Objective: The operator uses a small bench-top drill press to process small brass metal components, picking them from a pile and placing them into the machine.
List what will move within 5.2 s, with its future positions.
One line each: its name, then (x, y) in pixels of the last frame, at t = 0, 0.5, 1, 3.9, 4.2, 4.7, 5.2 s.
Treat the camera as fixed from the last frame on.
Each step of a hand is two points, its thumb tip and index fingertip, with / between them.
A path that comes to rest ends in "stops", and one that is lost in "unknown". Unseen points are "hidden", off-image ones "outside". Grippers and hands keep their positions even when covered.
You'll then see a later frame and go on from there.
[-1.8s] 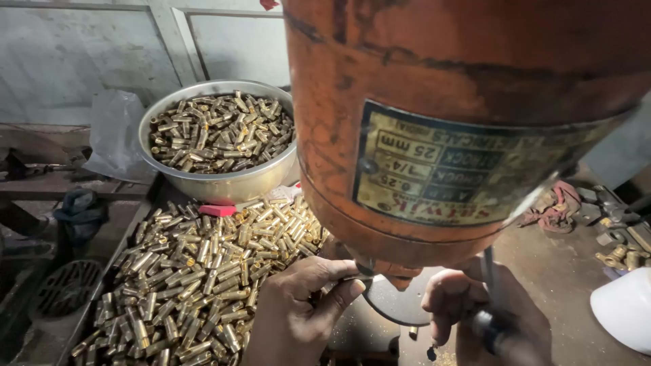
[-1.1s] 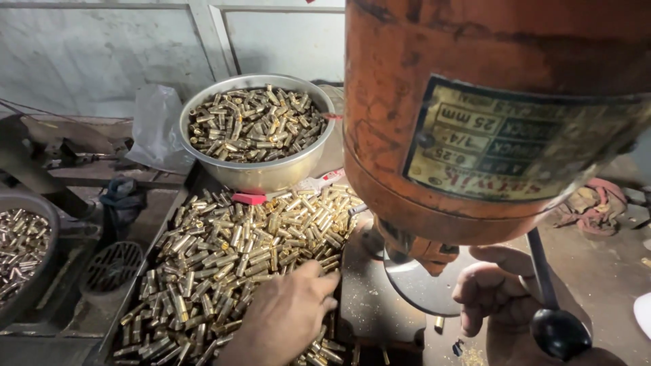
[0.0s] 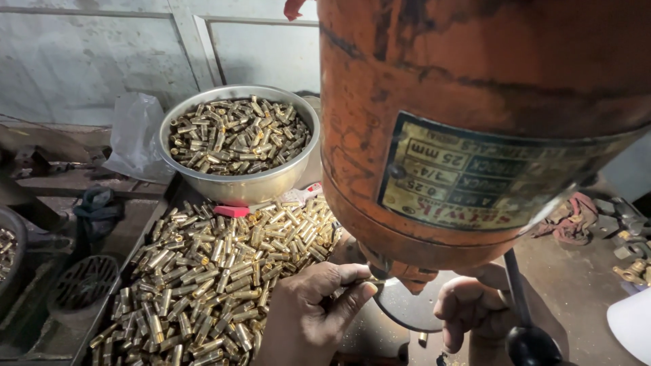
drill press feed lever with black knob: (531, 341) (487, 309) (531, 338) (546, 336) (540, 334) (506, 322) (485, 302)
small brass cylinder: (370, 282) (371, 284) (348, 269) hidden hidden hidden hidden
small brass cylinder: hidden hidden hidden (343, 300) (368, 282) stops
handful of brass cylinders: hidden hidden hidden (300, 325) (309, 317) (325, 303) (325, 302)
left hand: (369, 291)/(363, 273) (370, 294)/(366, 276) (332, 275)/(335, 271) (341, 317)/(339, 292) (365, 291)/(360, 271) (371, 292)/(368, 272) (370, 292)/(369, 275)
right hand: (513, 288)/(476, 268) (495, 312)/(467, 288) (504, 288)/(469, 268) outside/(502, 328) (526, 326)/(515, 301) (502, 325)/(489, 303) (484, 306)/(474, 287)

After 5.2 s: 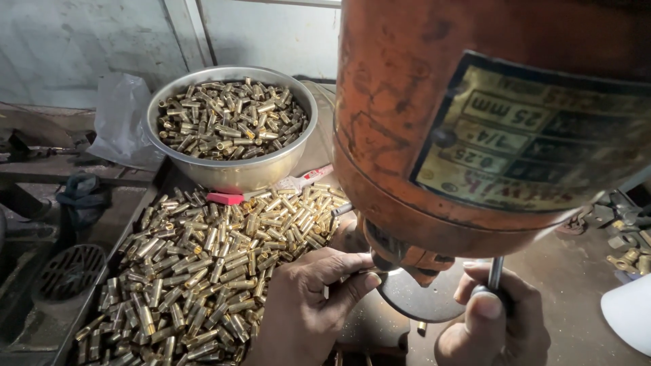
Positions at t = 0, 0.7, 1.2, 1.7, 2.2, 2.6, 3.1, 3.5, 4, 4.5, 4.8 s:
drill press feed lever with black knob: (490, 292) (562, 337) (550, 338) (546, 333) (500, 303) (484, 290) (547, 331) (548, 335) stops
small brass cylinder: hidden hidden hidden (369, 271) (370, 269) (370, 271) (331, 252) hidden hidden hidden hidden
left hand: (373, 282)/(371, 265) (293, 259)/(297, 261) (315, 284)/(314, 273) (363, 279)/(360, 262) (369, 278)/(361, 261) (369, 279)/(362, 262) (317, 263)/(319, 253) (269, 278)/(270, 284) (260, 262)/(265, 261) (254, 275)/(258, 272) (302, 268)/(292, 257)
right hand: (491, 296)/(478, 277) (492, 306)/(482, 286) (556, 343)/(474, 280) (535, 286)/(527, 266) (506, 311)/(502, 287) (495, 301)/(492, 291) (521, 332)/(486, 277) (500, 291)/(465, 279) (498, 294)/(468, 280) (502, 296)/(470, 279) (487, 298)/(466, 279)

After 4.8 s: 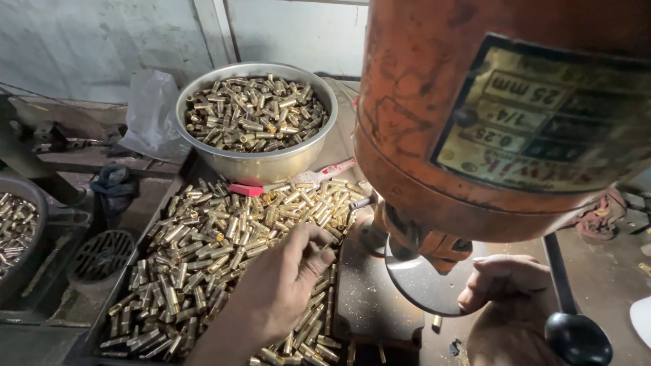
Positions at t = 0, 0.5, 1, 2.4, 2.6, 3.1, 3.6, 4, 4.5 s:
drill press feed lever with black knob: (576, 333) (567, 331) (534, 316) (570, 330) (573, 328) (565, 334) (571, 334) (570, 336) (545, 324)
small brass cylinder: hidden (376, 257) (389, 261) hidden hidden hidden hidden hidden hidden
small brass cylinder: hidden hidden hidden hidden hidden hidden hidden (365, 265) (383, 263)
left hand: (319, 256)/(310, 245) (372, 268)/(373, 248) (385, 270)/(379, 249) (275, 307)/(278, 287) (269, 319)/(264, 302) (297, 276)/(295, 266) (305, 270)/(313, 255) (364, 274)/(366, 258) (377, 271)/(377, 251)
right hand: (508, 292)/(486, 274) (520, 274)/(486, 265) (535, 296)/(499, 263) (498, 286)/(478, 266) (498, 277)/(483, 263) (494, 286)/(478, 269) (538, 317)/(484, 273) (533, 297)/(486, 267) (543, 302)/(489, 261)

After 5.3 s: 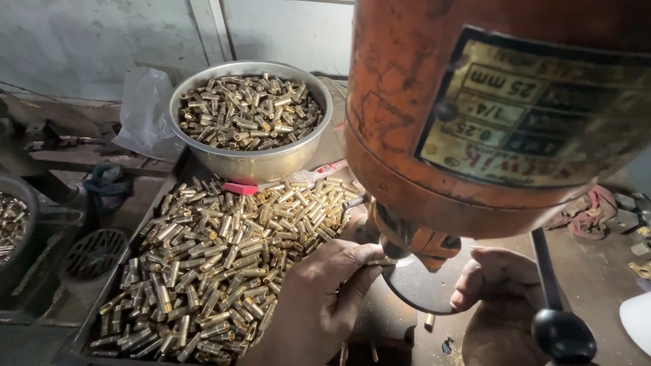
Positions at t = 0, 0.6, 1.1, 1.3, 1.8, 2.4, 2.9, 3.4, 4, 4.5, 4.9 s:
drill press feed lever with black knob: (561, 329) (568, 324) (564, 329) (571, 331) (528, 312) (506, 296) (569, 326) (560, 326) (562, 330) (512, 301) (528, 316)
small brass cylinder: hidden hidden hidden (372, 263) (387, 262) (387, 263) (282, 216) hidden hidden hidden hidden
left hand: (374, 272)/(376, 253) (292, 298)/(291, 283) (334, 293)/(331, 274) (369, 272)/(369, 256) (384, 272)/(381, 253) (383, 273)/(380, 253) (277, 218)/(280, 219) (283, 252)/(276, 251) (377, 268)/(375, 249) stops
right hand: (524, 297)/(486, 258) (541, 326)/(487, 270) (526, 276)/(485, 258) (528, 270)/(489, 255) (553, 301)/(498, 256) (527, 303)/(493, 264) (531, 288)/(485, 266) (528, 301)/(481, 266) (529, 274)/(482, 256) (532, 310)/(497, 260) (538, 299)/(493, 258)

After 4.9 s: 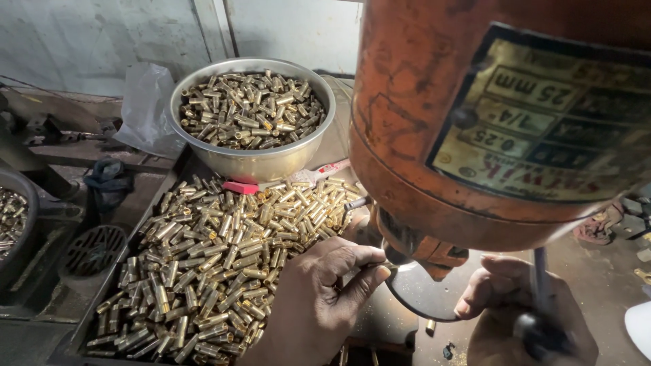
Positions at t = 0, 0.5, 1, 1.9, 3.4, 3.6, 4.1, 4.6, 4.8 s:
drill press feed lever with black knob: (539, 328) (559, 337) (508, 301) (571, 337) (575, 342) (573, 345) (573, 345) (557, 340) (520, 316)
small brass cylinder: hidden hidden hidden hidden (323, 252) (349, 252) (376, 268) (389, 271) (388, 271)
handful of brass cylinders: hidden hidden hidden hidden hidden hidden (330, 282) (312, 269) (306, 265)
left hand: (383, 273)/(377, 256) (384, 274)/(377, 256) (385, 275)/(379, 259) (280, 232)/(280, 225) (330, 277)/(315, 262) (348, 268)/(353, 245) (380, 279)/(377, 260) (387, 282)/(380, 260) (385, 282)/(380, 263)
right hand: (551, 311)/(502, 266) (542, 287)/(490, 258) (519, 299)/(506, 256) (531, 293)/(486, 269) (558, 291)/(488, 267) (540, 282)/(489, 265) (534, 276)/(488, 263) (559, 297)/(501, 260) (542, 318)/(508, 263)

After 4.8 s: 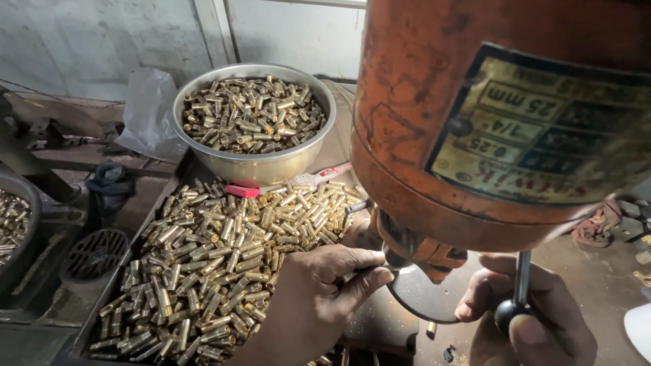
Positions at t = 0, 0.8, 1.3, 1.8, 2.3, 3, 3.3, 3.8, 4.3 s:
drill press feed lever with black knob: (516, 311) (572, 339) (570, 338) (572, 341) (569, 340) (518, 317) (515, 311) (561, 331) (552, 322)
small brass cylinder: (389, 269) (300, 211) hidden hidden hidden hidden hidden hidden hidden
small brass cylinder: hidden hidden hidden (359, 260) (380, 266) (389, 273) (390, 272) hidden hidden
handful of brass cylinders: (309, 264) (286, 248) hidden hidden hidden hidden hidden (278, 156) hidden
left hand: (386, 279)/(381, 262) (303, 223)/(306, 225) (279, 266)/(279, 265) (338, 267)/(352, 261) (367, 276)/(379, 264) (385, 284)/(382, 264) (385, 282)/(382, 264) (302, 151)/(303, 154) (280, 128)/(287, 113)
right hand: (535, 312)/(503, 261) (538, 281)/(492, 263) (526, 281)/(492, 268) (550, 284)/(490, 269) (538, 271)/(493, 263) (538, 328)/(505, 276) (527, 315)/(503, 261) (519, 289)/(485, 262) (505, 285)/(485, 258)

